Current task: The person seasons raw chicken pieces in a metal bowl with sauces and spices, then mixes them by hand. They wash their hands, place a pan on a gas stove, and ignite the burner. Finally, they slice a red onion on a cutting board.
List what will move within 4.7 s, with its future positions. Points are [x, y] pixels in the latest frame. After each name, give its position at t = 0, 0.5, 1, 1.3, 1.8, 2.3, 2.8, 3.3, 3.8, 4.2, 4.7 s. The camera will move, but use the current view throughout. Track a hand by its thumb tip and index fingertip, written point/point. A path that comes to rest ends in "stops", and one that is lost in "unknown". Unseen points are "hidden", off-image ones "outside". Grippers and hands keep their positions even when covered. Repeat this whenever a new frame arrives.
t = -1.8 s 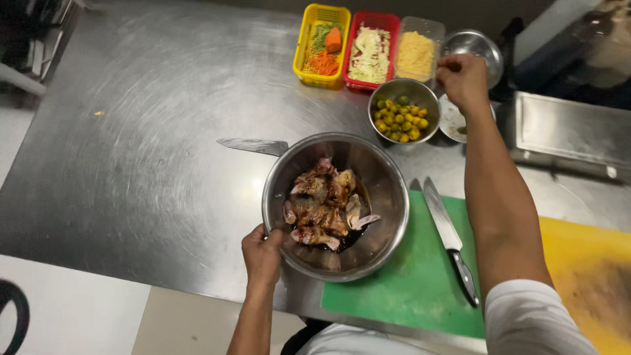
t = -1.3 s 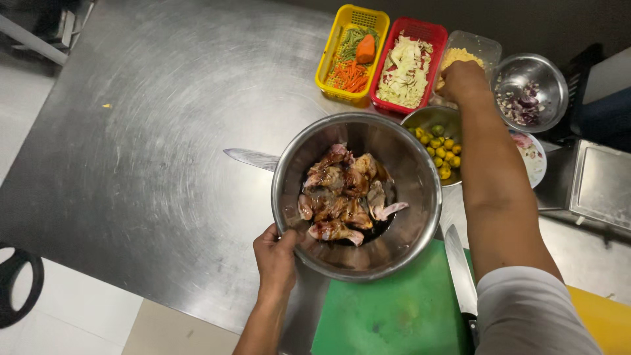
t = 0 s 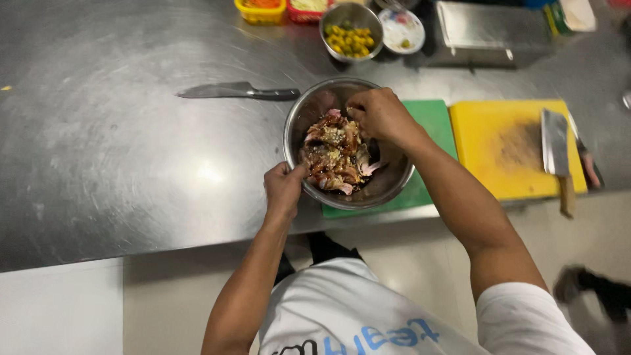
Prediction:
large steel mixing bowl: [348, 144] [367, 169] [372, 164] stops
marinated raw chicken pieces: [336, 153] [354, 174] [354, 176] [357, 177] [362, 176] [353, 167] [355, 170] [360, 183] [353, 171] [355, 175] [360, 176]
left hand: [304, 166]/[305, 171] [319, 161]/[309, 159] [321, 149]/[318, 141] [320, 149]/[316, 141] stops
right hand: [357, 115]/[351, 109] [387, 165]/[382, 148] [349, 186]/[344, 144] [374, 169]/[361, 152] [353, 167]/[343, 149] [362, 197]/[348, 153] [355, 184]/[353, 141] [361, 164]/[351, 150] [371, 175]/[361, 153] [352, 204]/[336, 156] [367, 164]/[365, 144]

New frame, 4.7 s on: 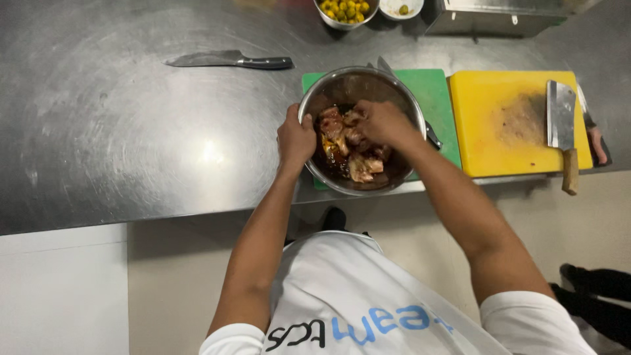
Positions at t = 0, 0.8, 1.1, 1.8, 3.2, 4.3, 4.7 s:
right hand: [357, 131]/[356, 110] [357, 168]/[354, 133] [359, 147]/[350, 122] [355, 134]/[349, 119] [351, 130]/[339, 96] [347, 138]/[338, 119] [338, 164]/[322, 130]

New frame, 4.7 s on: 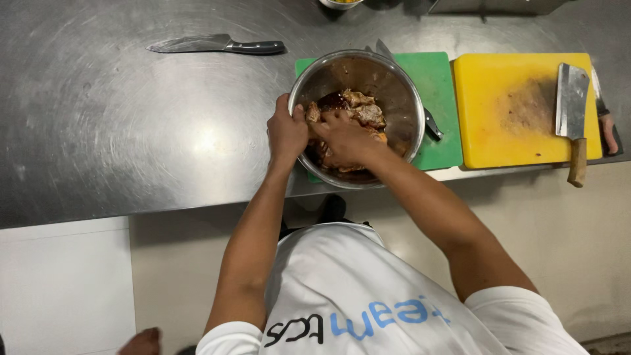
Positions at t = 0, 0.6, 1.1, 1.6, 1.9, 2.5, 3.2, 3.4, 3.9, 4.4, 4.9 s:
large steel mixing bowl: [357, 118] [357, 121] [359, 118] [358, 118] [358, 117] [357, 118] [357, 117] [357, 117] [334, 116] [252, 130] [255, 131]
marinated raw chicken pieces: [347, 125] [343, 135] [345, 135] [339, 129] [340, 130] [344, 134] [344, 136] [339, 129] [322, 137] [240, 150] [239, 153]
left hand: [299, 107]/[293, 96] [299, 106]/[291, 96] [298, 108]/[294, 98] [299, 106]/[291, 94] [299, 109]/[292, 97] [298, 108]/[290, 97] [298, 108]/[291, 99] [298, 108]/[292, 103] [280, 141]/[283, 139] [193, 185]/[197, 184] [180, 181]/[176, 178]
right hand: [332, 158]/[316, 122] [342, 167]/[333, 107] [351, 131]/[340, 95] [358, 135]/[346, 110] [350, 139]/[342, 96] [357, 143]/[353, 110] [341, 140]/[343, 93] [344, 167]/[336, 121] [333, 130]/[325, 98] [259, 193]/[235, 156] [253, 191]/[233, 152]

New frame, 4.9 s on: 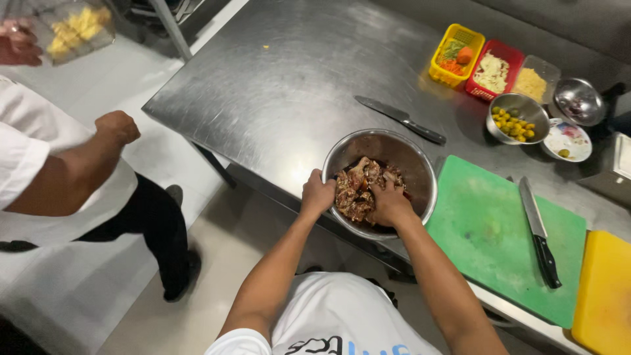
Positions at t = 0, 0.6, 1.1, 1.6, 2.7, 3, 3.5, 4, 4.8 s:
large steel mixing bowl: [380, 184] [386, 185] [382, 185] [380, 186] [342, 155] [342, 155] hidden hidden hidden
left hand: [331, 180]/[325, 177] [335, 177]/[329, 176] [336, 177]/[329, 177] [337, 174]/[331, 176] [336, 194]/[325, 200] [469, 304]/[455, 306] outside outside outside
right hand: [371, 220]/[373, 185] [369, 219]/[375, 184] [380, 205]/[376, 186] [386, 189]/[392, 170] outside outside outside outside outside

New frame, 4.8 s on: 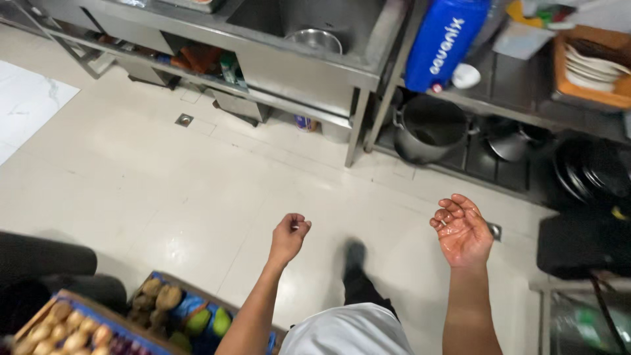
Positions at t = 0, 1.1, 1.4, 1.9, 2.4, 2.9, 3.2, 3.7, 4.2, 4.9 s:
left hand: [306, 223]/[302, 222] outside outside outside outside outside outside outside outside outside
right hand: [472, 210]/[456, 198] outside outside outside outside outside outside outside outside [287, 12]/[287, 10]

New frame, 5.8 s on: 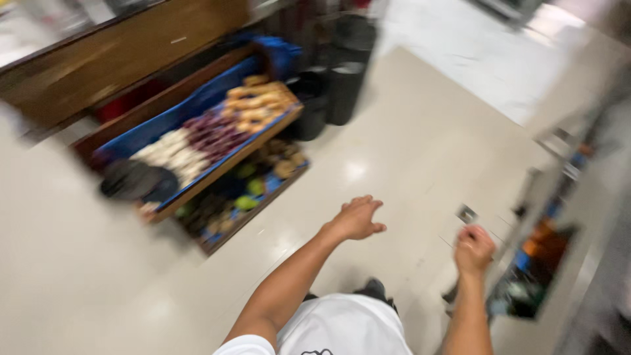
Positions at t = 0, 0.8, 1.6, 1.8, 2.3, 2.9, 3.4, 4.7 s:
left hand: [384, 230]/[380, 203] [72, 194]/[38, 185] outside outside outside outside outside outside
right hand: [467, 236]/[461, 235] [147, 148]/[152, 146] outside outside outside outside outside outside

